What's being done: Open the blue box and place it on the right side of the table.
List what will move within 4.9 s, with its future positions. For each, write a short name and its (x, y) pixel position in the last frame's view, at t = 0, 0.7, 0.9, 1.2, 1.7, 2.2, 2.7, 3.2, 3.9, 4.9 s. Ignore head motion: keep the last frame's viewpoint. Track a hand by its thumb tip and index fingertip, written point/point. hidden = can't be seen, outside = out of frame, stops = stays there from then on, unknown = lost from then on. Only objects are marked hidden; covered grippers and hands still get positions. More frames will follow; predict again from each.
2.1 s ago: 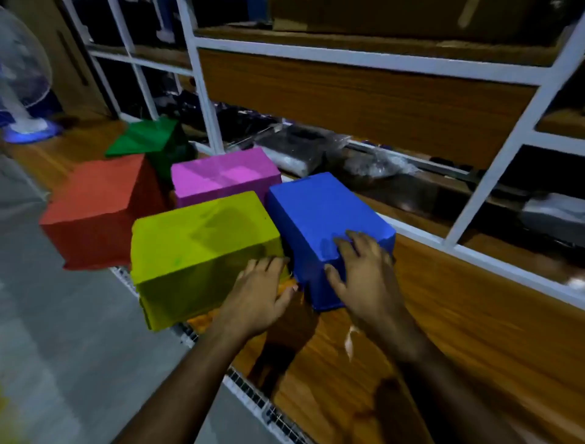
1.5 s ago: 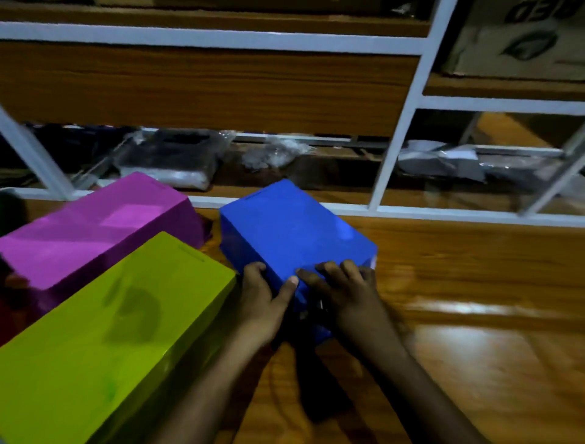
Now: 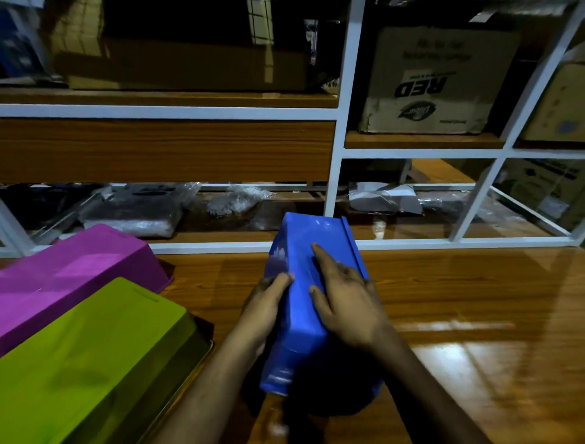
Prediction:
blue plastic box: (318, 307) (338, 307) (335, 300) (330, 302) (328, 307) (329, 318) (376, 346) outside outside outside
left hand: (292, 277)/(302, 282) (295, 294)/(302, 275) (304, 277)/(307, 277) (310, 271)/(301, 285) (282, 303)/(279, 302) (270, 296)/(278, 290) (313, 314)/(323, 306) (530, 377)/(548, 375) outside outside
right hand: (309, 283)/(315, 238) (355, 277)/(359, 265) (348, 271)/(349, 257) (348, 265)/(345, 250) (381, 304)/(380, 283) (384, 309)/(370, 308) (450, 356)/(442, 353) outside outside outside

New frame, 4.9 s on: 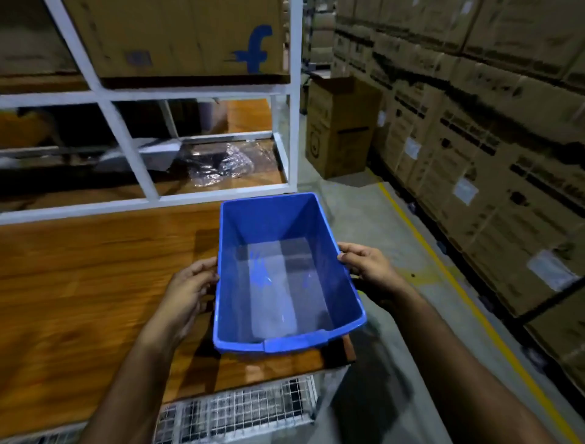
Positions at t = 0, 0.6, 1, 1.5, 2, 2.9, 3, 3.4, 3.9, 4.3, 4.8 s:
blue plastic box: (282, 275) (284, 277) (281, 278) (288, 278) (290, 276) (293, 277) stops
left hand: (218, 277)/(229, 260) (227, 282)/(226, 258) (224, 282)/(224, 256) (230, 282)/(233, 256) (233, 281)/(238, 257) (237, 284)/(239, 262) (237, 284)/(239, 262) (236, 283)/(240, 262) (226, 280)/(227, 264) (220, 304)/(210, 280) outside
right hand: (340, 260)/(326, 251) (345, 295)/(336, 294) (339, 312)/(333, 307) (351, 318)/(337, 306) (352, 315)/(342, 306) (356, 316)/(343, 304) (356, 315)/(342, 304) (354, 315)/(341, 306) (377, 269)/(368, 254) (320, 277)/(309, 246) (3, 356)/(17, 312)

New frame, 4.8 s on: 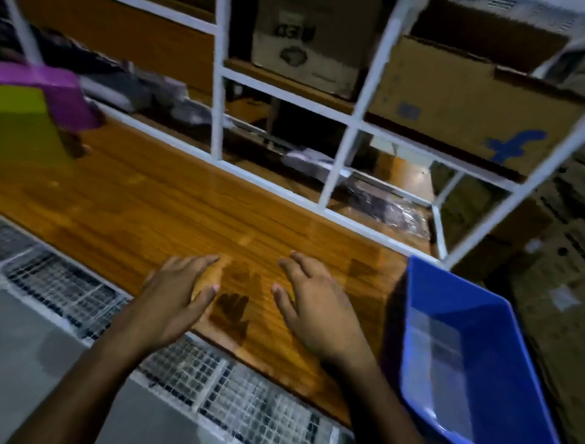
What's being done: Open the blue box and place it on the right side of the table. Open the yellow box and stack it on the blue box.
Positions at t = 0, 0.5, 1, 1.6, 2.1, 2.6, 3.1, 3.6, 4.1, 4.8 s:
yellow plastic box: (27, 124) (27, 124) (27, 124) (6, 146) (60, 169) (75, 149) (65, 141) (77, 145) (64, 140) (97, 170)
left hand: (222, 278)/(220, 247) outside outside outside outside/(6, 103) outside/(15, 98) outside/(19, 78) outside outside (7, 124)/(23, 113)
right hand: (274, 283)/(281, 254) (44, 180)/(61, 157) outside/(0, 95) outside (19, 125)/(54, 124) (10, 87)/(46, 90) outside/(20, 77) (39, 103)/(60, 103) (7, 77)/(32, 81) (61, 143)/(87, 143)

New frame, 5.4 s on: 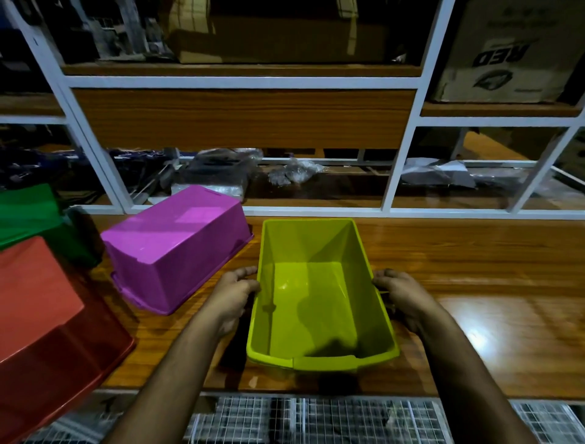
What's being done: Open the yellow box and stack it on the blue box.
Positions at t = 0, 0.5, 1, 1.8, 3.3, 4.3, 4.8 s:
yellow plastic box: (318, 293) (337, 301) (488, 361) outside outside outside outside
left hand: (261, 290)/(270, 272) (277, 286)/(287, 266) (422, 314)/(418, 289) outside outside outside outside
right hand: (373, 282)/(365, 283) (399, 291)/(385, 285) outside/(582, 374) outside outside outside outside

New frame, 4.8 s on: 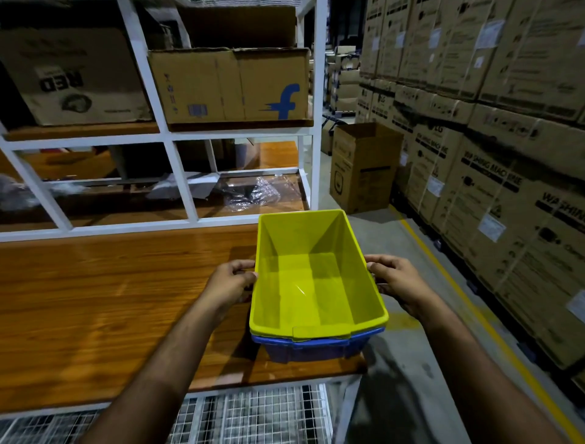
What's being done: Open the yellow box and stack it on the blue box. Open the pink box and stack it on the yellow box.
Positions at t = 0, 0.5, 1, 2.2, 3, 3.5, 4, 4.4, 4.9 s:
yellow plastic box: (311, 276) (309, 276) (309, 260) stops
left hand: (256, 276)/(260, 265) (257, 279)/(266, 275) (242, 282)/(247, 273) outside outside outside outside outside outside
right hand: (368, 265)/(358, 261) (373, 314)/(361, 314) (380, 280)/(370, 274) outside outside outside outside outside outside

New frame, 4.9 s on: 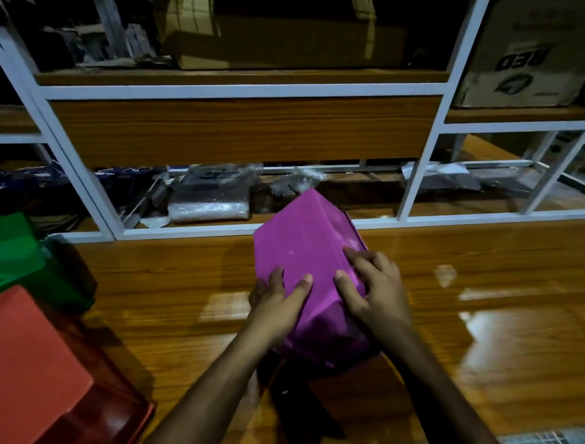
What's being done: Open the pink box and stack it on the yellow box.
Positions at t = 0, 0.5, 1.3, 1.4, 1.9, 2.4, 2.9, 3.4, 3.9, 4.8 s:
pink plastic box: (315, 279) (301, 273) (307, 278) (305, 278) (308, 287) (306, 288) (310, 294) (315, 295) (397, 329) outside
left hand: (308, 276)/(279, 266) (293, 255)/(267, 219) (277, 280)/(280, 265) (292, 267)/(289, 260) (271, 278)/(278, 270) (249, 299)/(261, 287) (246, 294)/(264, 278) (253, 303)/(261, 278) (327, 311)/(344, 284) outside
right hand: (337, 274)/(344, 249) (335, 263)/(348, 250) (336, 274)/(330, 246) (330, 278)/(321, 249) (336, 270)/(334, 250) (359, 290)/(360, 262) (365, 269)/(354, 276) (364, 282)/(353, 281) (474, 342)/(462, 328) outside

